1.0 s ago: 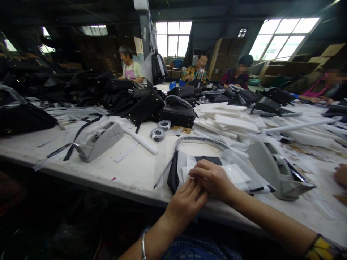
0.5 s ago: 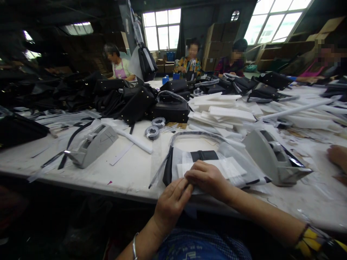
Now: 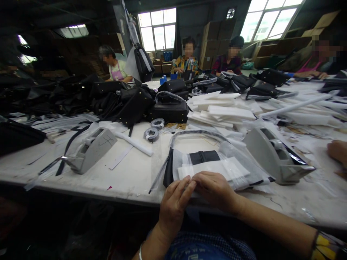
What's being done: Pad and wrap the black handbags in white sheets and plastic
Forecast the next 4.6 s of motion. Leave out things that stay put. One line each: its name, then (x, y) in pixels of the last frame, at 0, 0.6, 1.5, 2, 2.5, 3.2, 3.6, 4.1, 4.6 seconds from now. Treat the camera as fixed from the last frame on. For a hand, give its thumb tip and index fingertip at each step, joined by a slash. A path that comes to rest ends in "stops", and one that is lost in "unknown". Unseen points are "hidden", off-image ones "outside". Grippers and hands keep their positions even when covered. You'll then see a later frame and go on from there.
black handbag wrapped in white sheets: (209, 166) (206, 166) (207, 167) (208, 169) (208, 168) (203, 165) stops
thin white wrapping strip: (192, 214) (190, 215) (187, 210) (193, 228) (202, 237) (190, 179) (188, 176) (186, 177) (182, 171)
left hand: (186, 193)/(193, 183) (185, 189)/(190, 181) (188, 189)/(191, 183) (189, 190)/(191, 187) (189, 190)/(192, 189) (181, 195)/(188, 189) (184, 194)/(188, 186) (183, 196)/(189, 191) (189, 193)/(191, 179)
right hand: (194, 182)/(193, 184) (191, 162)/(185, 155) (205, 220)/(191, 217) (200, 228)/(191, 225) (207, 219)/(197, 220) (186, 170)/(188, 172) (187, 165)/(190, 169) (186, 167)/(189, 172) (183, 167)/(188, 165)

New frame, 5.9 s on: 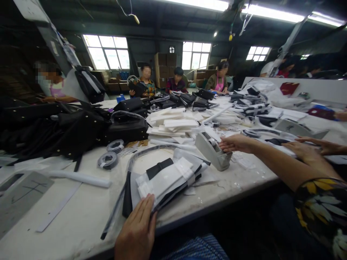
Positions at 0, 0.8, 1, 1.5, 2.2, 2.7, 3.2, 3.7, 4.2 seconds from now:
black handbag wrapped in white sheets: (164, 177) (164, 178) (163, 178) (157, 181) (159, 179) (159, 178) (161, 180) stops
piece of clear tape: (221, 147) (233, 172) (205, 177) (148, 191) (148, 186) (144, 180) (145, 184) (147, 181) (146, 180)
right hand: (218, 139)/(219, 144) (236, 168)/(233, 168) (210, 176)/(205, 178) (148, 188)/(151, 186) (143, 186)/(146, 177) (137, 181)/(144, 174) (142, 186)/(142, 178) (142, 179)/(140, 174) (141, 170)/(147, 168)

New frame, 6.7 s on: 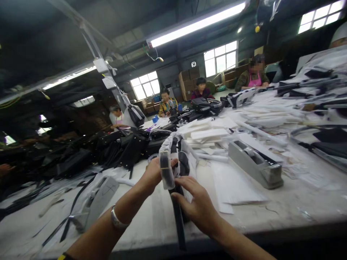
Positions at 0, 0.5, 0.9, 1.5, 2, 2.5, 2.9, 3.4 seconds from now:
black handbag wrapped in white sheets: (178, 173) (179, 173) (184, 174) (169, 189) (163, 188) (160, 193) (160, 199) (163, 203)
narrow white wrapping strip: hidden hidden (216, 157) (202, 154) (202, 155) (192, 164) (182, 173) (173, 177)
left hand: (180, 160)/(173, 166) (164, 149)/(173, 155) (170, 145)/(173, 149) (154, 160)/(159, 160) (154, 157)/(159, 158) (155, 159)/(161, 157) (159, 162)/(165, 158) (164, 167)/(167, 158)
right hand: (174, 193)/(171, 184) (174, 192)/(172, 189) (181, 186)/(178, 183) (204, 162)/(205, 159) (202, 163)/(204, 160) (185, 159)/(182, 152) (173, 170)/(173, 169) (167, 171)/(163, 167)

